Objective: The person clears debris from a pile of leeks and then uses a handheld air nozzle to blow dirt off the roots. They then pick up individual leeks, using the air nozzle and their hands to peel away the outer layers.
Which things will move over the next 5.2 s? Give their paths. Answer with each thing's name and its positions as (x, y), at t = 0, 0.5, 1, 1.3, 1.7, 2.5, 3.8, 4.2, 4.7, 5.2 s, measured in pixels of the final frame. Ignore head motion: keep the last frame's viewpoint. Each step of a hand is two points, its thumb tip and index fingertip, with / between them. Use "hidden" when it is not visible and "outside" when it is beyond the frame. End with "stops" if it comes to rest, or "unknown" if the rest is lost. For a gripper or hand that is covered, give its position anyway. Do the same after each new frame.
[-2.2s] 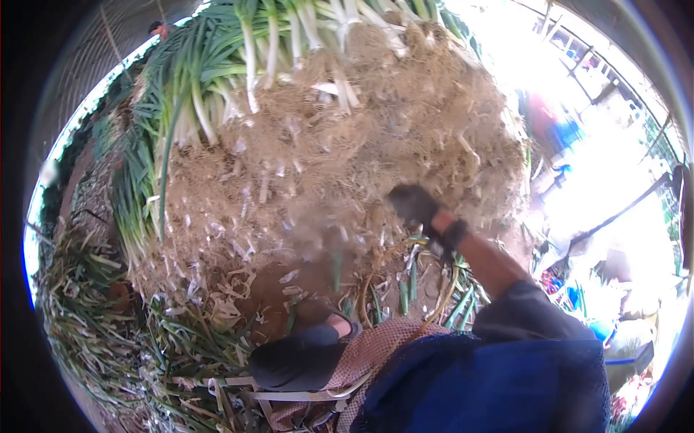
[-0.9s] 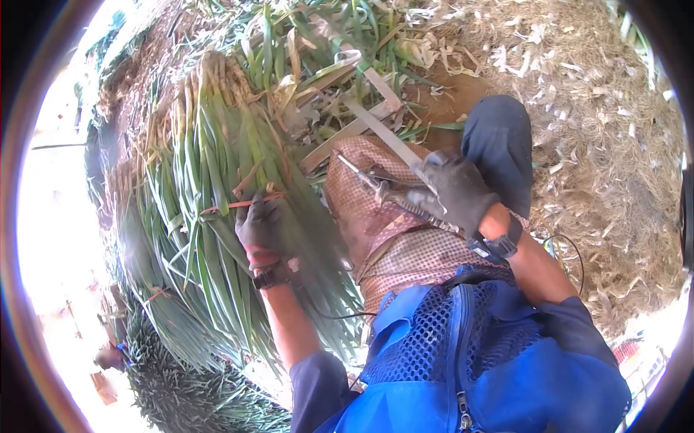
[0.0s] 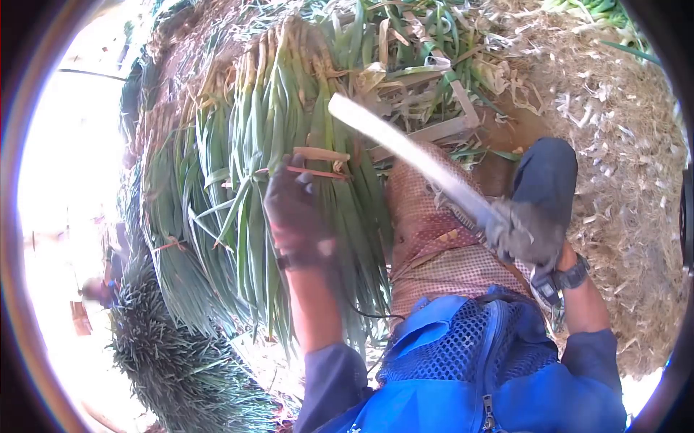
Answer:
long knife: (418, 159) (393, 216) (564, 118) (546, 105) stops
air nozzle with yellow hose: (455, 211) (455, 211) (455, 211) (442, 198) (432, 178) (432, 182) (454, 117) (457, 112) (491, 125) (467, 127)
handful of leek scraps: hidden hidden hidden hidden hidden (387, 69) outside hidden hidden hidden
red bundle tie: (312, 172) (264, 178) (271, 169) stops
left hand: (276, 167)/(287, 158) (269, 176)/(280, 171) (375, 184)/(371, 170) (442, 218)/(452, 181) (459, 206)/(459, 183) (393, 180)/(381, 153) outside (390, 85)/(388, 89) (415, 265)/(413, 262) (407, 274)/(406, 276)
right hand: (493, 230)/(490, 231) (459, 253)/(458, 251) (616, 133)/(614, 133) (596, 70)/(600, 65) (472, 214)/(471, 191) (456, 229)/(450, 183) (486, 117)/(478, 79) (485, 127)/(486, 85) (524, 160)/(514, 116) (493, 130)/(477, 95)

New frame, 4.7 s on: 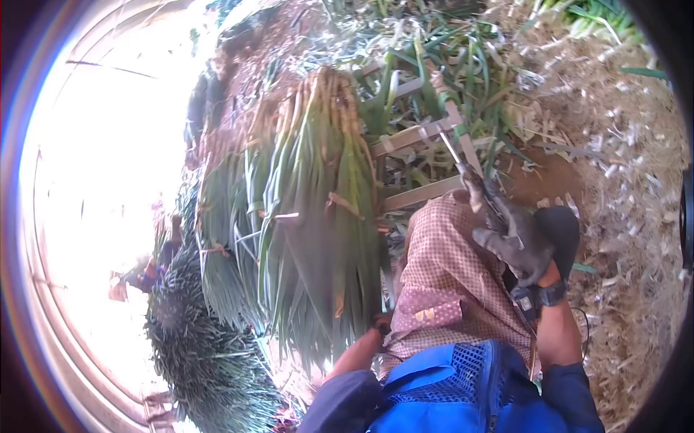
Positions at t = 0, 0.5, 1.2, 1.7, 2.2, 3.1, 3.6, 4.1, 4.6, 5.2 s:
air nozzle with yellow hose: (477, 189) (450, 163) (432, 165) (388, 178) (363, 140) (404, 200) (401, 234) (385, 193) (375, 189) (359, 145)
leek with bushy roots: hidden hidden hidden (342, 155) (345, 147) (361, 162) (371, 188) (361, 195) stops
left hand: (408, 307)/(409, 304) (398, 314)/(400, 315) (409, 305)/(411, 302) (354, 201)/(350, 199) (360, 166)/(347, 161) (387, 232)/(393, 231) (401, 254)/(395, 229) (402, 208)/(394, 187) (403, 190)/(397, 174) (391, 163)/(390, 153)
right hand: (479, 235)/(483, 186) (462, 200)/(460, 160) (444, 194)/(433, 152) (404, 206)/(391, 177) (375, 154)/(361, 136) (417, 231)/(402, 205) (438, 272)/(430, 256) (528, 225)/(523, 204) (613, 247)/(614, 240) (582, 275)/(582, 275)

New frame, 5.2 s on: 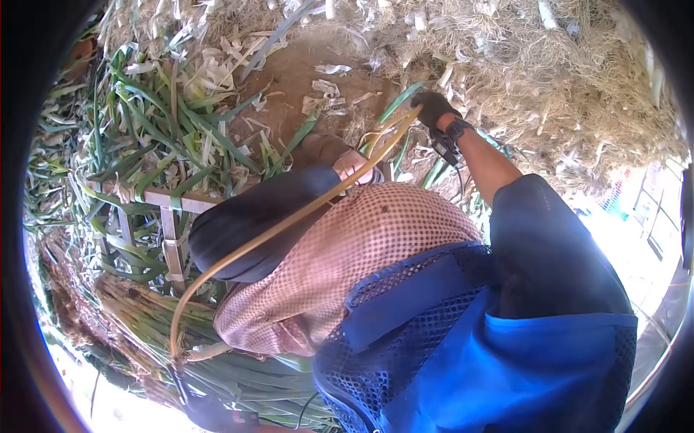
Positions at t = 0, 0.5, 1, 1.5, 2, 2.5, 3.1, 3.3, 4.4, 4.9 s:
air nozzle with yellow hose: (182, 384) (174, 366) (184, 357) (243, 354) (234, 332) (222, 315) (198, 297) (190, 297) (171, 305) (186, 319)
leek with bushy roots: (219, 349) (219, 349) (219, 349) (219, 349) (221, 333) (190, 341) (171, 290) (171, 302) (167, 292) (194, 260)
left hand: (196, 348)/(186, 338) (173, 361)/(164, 351) (184, 363)/(182, 353) (241, 358)/(248, 349) (230, 337)/(230, 334) (202, 336)/(205, 344) (185, 296)/(185, 294) (187, 304)/(182, 300) (201, 290)/(195, 291) (237, 291)/(236, 286)
right hand: (413, 108)/(414, 106) (516, 143)/(518, 142) (530, 91)/(527, 77) (286, 338)/(229, 331) (258, 334)/(225, 325) (252, 327)/(218, 310) (228, 307)/(196, 288) (209, 302)/(182, 288) (186, 305)/(164, 297) (209, 323)/(183, 315)

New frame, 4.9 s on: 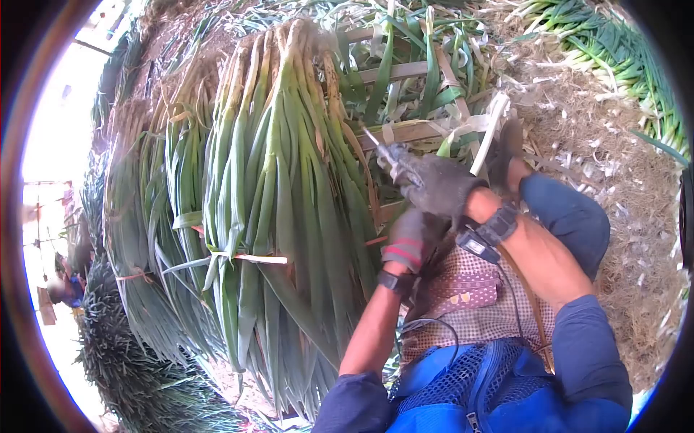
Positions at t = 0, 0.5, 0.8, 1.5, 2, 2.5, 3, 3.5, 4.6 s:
air nozzle with yellow hose: (393, 160) (366, 107) (350, 80) (442, 168) (444, 180) (438, 196) (407, 128) (435, 120) (478, 156)
leek with bushy roots: (475, 169) (482, 147) stops
thick curved leek: hidden (336, 113) (335, 104) (340, 106) (359, 140) (391, 152) (389, 149) (392, 157) (432, 164)
left hand: (436, 218)/(431, 215) (371, 147)/(348, 138) (370, 131)/(340, 119) (354, 128)/(347, 129) (382, 192)/(357, 172) (412, 211)/(399, 201) (396, 179)/(375, 169) (395, 181)/(387, 173) (410, 172)/(402, 167)
right hand: (409, 195)/(393, 155) (376, 126)/(363, 98) (359, 97)/(347, 75) (459, 196)/(448, 157) (460, 209)/(449, 170) (458, 224)/(441, 183) (420, 151)/(405, 114) (441, 140)/(427, 109) (486, 194)/(474, 153)

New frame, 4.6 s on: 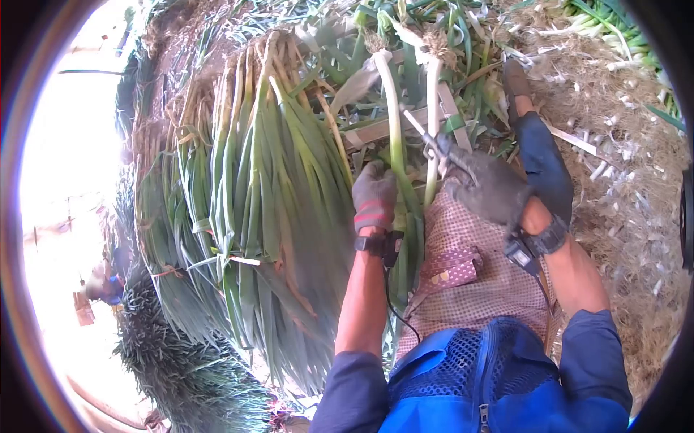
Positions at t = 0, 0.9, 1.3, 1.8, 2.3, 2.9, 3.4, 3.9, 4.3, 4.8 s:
air nozzle with yellow hose: (442, 152) (361, 123) (433, 179) (409, 198) (372, 109) (402, 194) (396, 198) (372, 203) (316, 133) (336, 148)
thin leek: (339, 146) (335, 144) (371, 154) (357, 150) (356, 143) (384, 161) (370, 162) stops
medium leek: hidden hidden hidden hidden hidden (304, 141) (309, 134) (327, 178) (330, 183) (343, 198)
left hand: (388, 169)/(382, 163) (357, 179)/(340, 177) (386, 186)/(369, 184) (368, 191)/(361, 178) (370, 184)/(361, 175) (382, 234)/(376, 223) (329, 152)/(307, 155) (366, 213)/(340, 213) (368, 220)/(351, 204) (382, 245)/(370, 218)
right hand: (453, 191)/(439, 148) (368, 143)/(359, 111) (449, 222)/(439, 177) (425, 224)/(414, 184) (376, 132)/(370, 98) (417, 227)/(405, 182) (413, 229)/(397, 186) (391, 231)/(374, 192) (333, 150)/(319, 126) (340, 162)/(329, 132)

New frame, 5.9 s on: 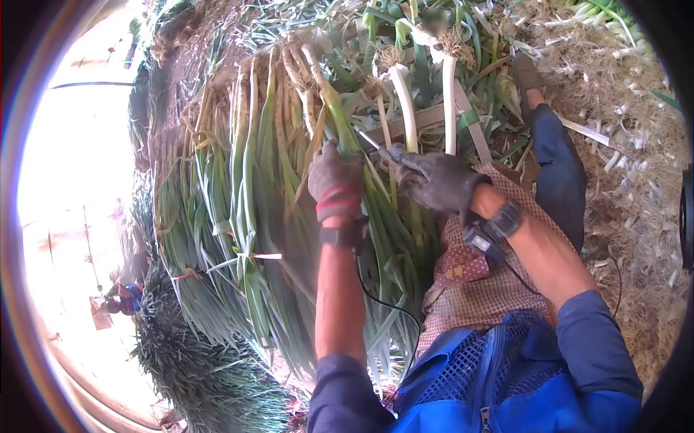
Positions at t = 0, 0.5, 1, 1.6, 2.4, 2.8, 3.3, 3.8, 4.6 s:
air nozzle with yellow hose: (396, 162) (355, 99) (374, 127) (421, 178) (440, 117) (426, 170) (397, 207) (383, 221) (378, 198)
long leafy leek: (340, 124) (349, 126) (361, 161) (378, 186) (449, 162) (436, 158) stops
leek with brown-streaked stem: (310, 119) (310, 119) (310, 119) (310, 119) (310, 119) (310, 119) (331, 194) (324, 180) (327, 177)
left hand: (361, 152)/(331, 144) (372, 149)/(356, 148) (389, 207)/(384, 195) (405, 206)/(395, 193) (461, 198)/(444, 186) (356, 152)/(338, 161) (348, 227)/(332, 222) (341, 204)/(335, 199) (331, 205)/(329, 205)
right hand: (407, 184)/(393, 149) (353, 113)/(346, 91) (378, 148)/(371, 120) (430, 202)/(412, 166) (446, 147)/(436, 108) (435, 196)/(424, 157) (413, 232)/(393, 201) (396, 239)/(379, 212) (386, 225)/(372, 195)

